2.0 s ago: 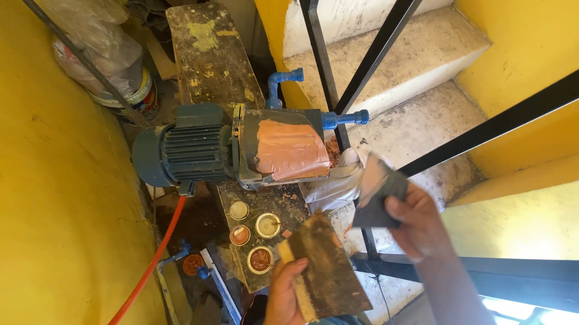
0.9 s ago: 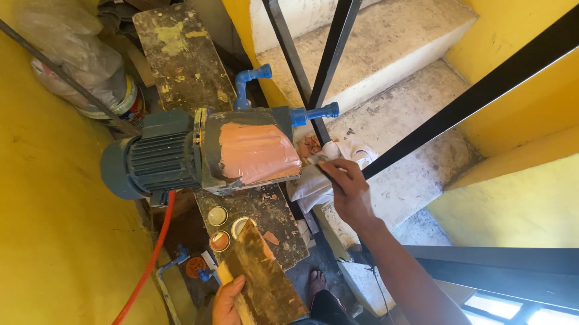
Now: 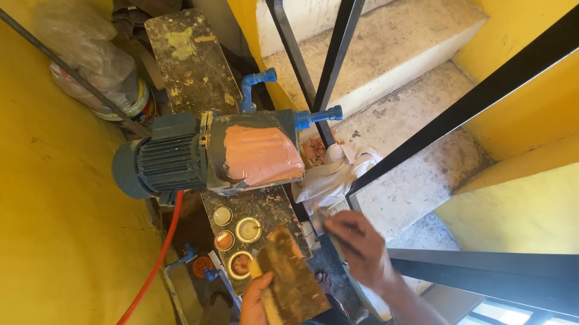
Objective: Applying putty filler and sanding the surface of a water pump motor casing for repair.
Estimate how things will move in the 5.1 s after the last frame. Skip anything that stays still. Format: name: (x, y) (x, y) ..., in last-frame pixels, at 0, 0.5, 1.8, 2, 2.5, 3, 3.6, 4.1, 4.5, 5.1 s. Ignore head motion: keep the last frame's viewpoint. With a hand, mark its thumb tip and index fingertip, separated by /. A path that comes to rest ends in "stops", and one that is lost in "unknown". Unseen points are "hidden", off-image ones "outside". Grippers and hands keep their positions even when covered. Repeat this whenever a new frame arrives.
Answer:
wide metal scraper with wooden handle: (289, 281) (278, 265) (292, 284) (298, 294) (264, 287) (268, 263) (253, 267) (212, 257) (203, 258) (205, 262)
small dark putty spreader: (328, 230) (327, 250) (349, 280) (310, 274) (328, 267) (325, 266) (272, 218) (283, 193) (275, 193) (285, 208)
left hand: (267, 277)/(281, 261) (260, 260)/(267, 243) (268, 284)/(276, 257) (273, 290)/(291, 266) (246, 285)/(247, 265) (258, 274)/(257, 251) (241, 283)/(245, 256) (197, 270)/(200, 245) (190, 269)/(194, 244) (190, 274)/(195, 249)
right hand: (338, 237)/(327, 219) (333, 275)/(328, 260) (369, 300)/(370, 286) (320, 306)/(310, 294) (349, 278)/(328, 269) (324, 281)/(320, 262) (272, 226)/(268, 212) (284, 194)/(286, 191) (279, 194)/(278, 187) (287, 210)/(289, 203)

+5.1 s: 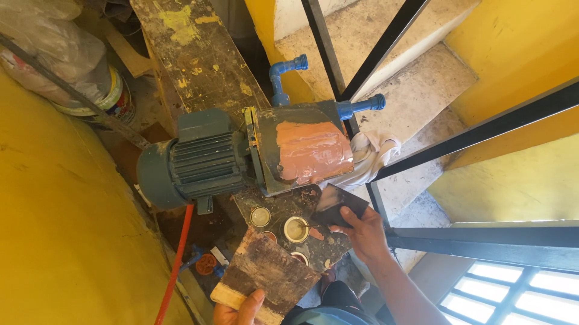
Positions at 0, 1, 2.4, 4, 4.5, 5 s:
wide metal scraper with wooden handle: (265, 275) (254, 284) (258, 262) hidden hidden (245, 275)
small dark putty spreader: (338, 207) (355, 201) (350, 214) (343, 203) (333, 203) (351, 204)
left hand: (256, 292)/(246, 262) (248, 300)/(234, 268) (241, 274)/(236, 249) unknown
right hand: (343, 208)/(340, 200) (356, 210)/(363, 201) (352, 227)/(352, 211) (324, 217)/(335, 201) (329, 223)/(326, 200) (355, 216)/(358, 203)

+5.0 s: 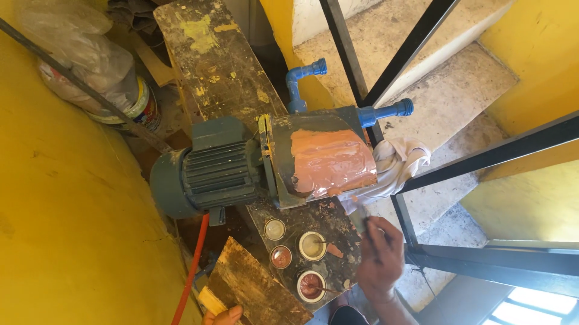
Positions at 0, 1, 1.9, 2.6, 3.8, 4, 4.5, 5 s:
wide metal scraper with wooden handle: (253, 289) (291, 303) (291, 303) (284, 301) (283, 304) (288, 304) (337, 290) (285, 299)
small dark putty spreader: (362, 221) (350, 212) (339, 213) (350, 203) (360, 212) (369, 221) (390, 274) (350, 220)
left hand: (236, 312)/(231, 309) outside/(268, 301) outside/(271, 310) (270, 324)/(264, 314) outside/(263, 309) (279, 323)/(269, 299) (325, 295)/(328, 268) (270, 302)/(272, 276)
right hand: (367, 234)/(369, 220) (357, 218)/(356, 203) (348, 216)/(346, 207) (357, 206)/(357, 198) (366, 216)/(368, 206) (379, 225)/(383, 216) (393, 269)/(373, 258) (353, 223)/(359, 218)

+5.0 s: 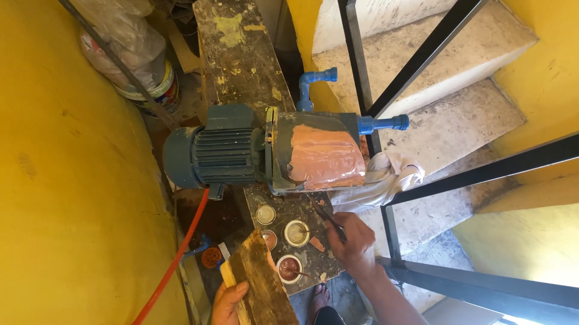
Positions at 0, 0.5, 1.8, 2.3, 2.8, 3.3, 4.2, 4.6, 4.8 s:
wide metal scraper with wooden handle: (258, 284) (254, 291) (286, 286) (268, 287) (271, 291) (271, 289) (275, 288) (281, 288) (305, 288)
small dark putty spreader: (328, 219) (334, 210) (369, 240) (363, 211) (335, 208) (345, 206) (357, 213) (355, 216) (367, 248)
left hand: (243, 283)/(251, 261) (241, 294)/(243, 274) (278, 278)/(289, 252) (254, 282)/(261, 263) (253, 286)/(258, 269) (254, 286)/(259, 269) (258, 285)/(263, 270) (264, 283)/(272, 265) (290, 281)/(297, 269)
right hand: (331, 223)/(337, 219) (339, 215)/(345, 213) (370, 248)/(368, 237) (362, 216)/(369, 214) (338, 210)/(345, 203) (349, 206)/(356, 200) (364, 214)/(368, 208) (361, 221)/(365, 216) (374, 240)/(369, 230)

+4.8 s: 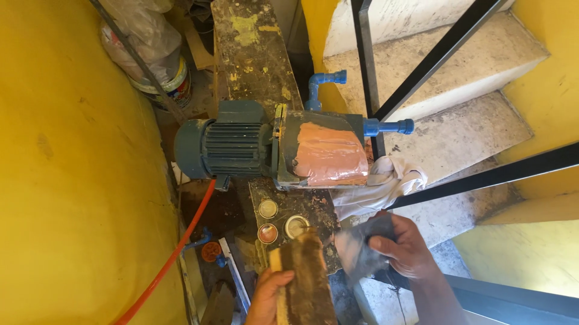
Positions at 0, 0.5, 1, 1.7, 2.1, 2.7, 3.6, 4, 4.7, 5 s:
wide metal scraper with wooden handle: (301, 283) (310, 274) (312, 260) (300, 266) (332, 292) (323, 292) (295, 252) (320, 281) (291, 296) (288, 295)
small dark putty spreader: (364, 246) (366, 275) (372, 273) (461, 281) (374, 286) (369, 269) (359, 266) (357, 190) (313, 168) (313, 157)
left hand: (287, 275)/(294, 263) (296, 265)/(303, 247) (311, 276)/(307, 254) (301, 281)/(299, 258) (314, 284)/(320, 262) (312, 278)/(326, 262) (283, 248)/(282, 226) (306, 279)/(309, 257) (279, 302)/(275, 277) (276, 302)/(273, 280)
right hand: (371, 239)/(367, 229) (375, 264)/(362, 252) (388, 273)/(378, 258) (467, 299)/(471, 276) (374, 318)/(378, 308) (384, 274)/(369, 249) (375, 289)/(364, 263) (370, 200)/(366, 181) (320, 166)/(314, 146) (322, 154)/(318, 136)

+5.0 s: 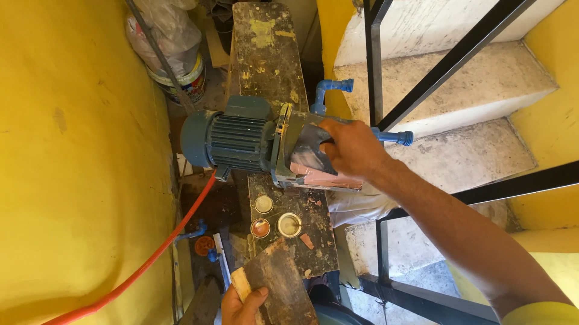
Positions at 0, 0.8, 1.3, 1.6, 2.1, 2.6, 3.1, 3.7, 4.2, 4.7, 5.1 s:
wide metal scraper with wooden handle: (274, 287) (268, 288) (265, 287) (265, 287) (268, 289) (299, 266) (277, 260) (253, 277) (253, 276) (281, 265) (296, 257)
small dark putty spreader: (313, 151) (300, 168) (303, 150) (309, 143) (315, 130) (352, 196) (364, 203) (319, 158) (323, 128) (333, 178) (342, 221)
left hand: (261, 292)/(261, 271) (254, 293)/(253, 271) (251, 292)/(250, 271) (251, 292)/(249, 272) (253, 293)/(251, 273) (280, 265)/(292, 250) (264, 252)/(278, 238) (235, 273)/(245, 258) (235, 273)/(245, 258) (265, 258)/(277, 244) (280, 244)/(291, 225)
right hand: (322, 149)/(320, 132) (317, 173)/(312, 163) (317, 147)/(318, 134) (322, 137)/(323, 123) (328, 124)/(329, 105) (358, 187)/(351, 165) (362, 207)/(362, 193) (322, 162)/(327, 148) (326, 126)/(334, 113) (337, 170)/(337, 155) (344, 214)/(340, 198)

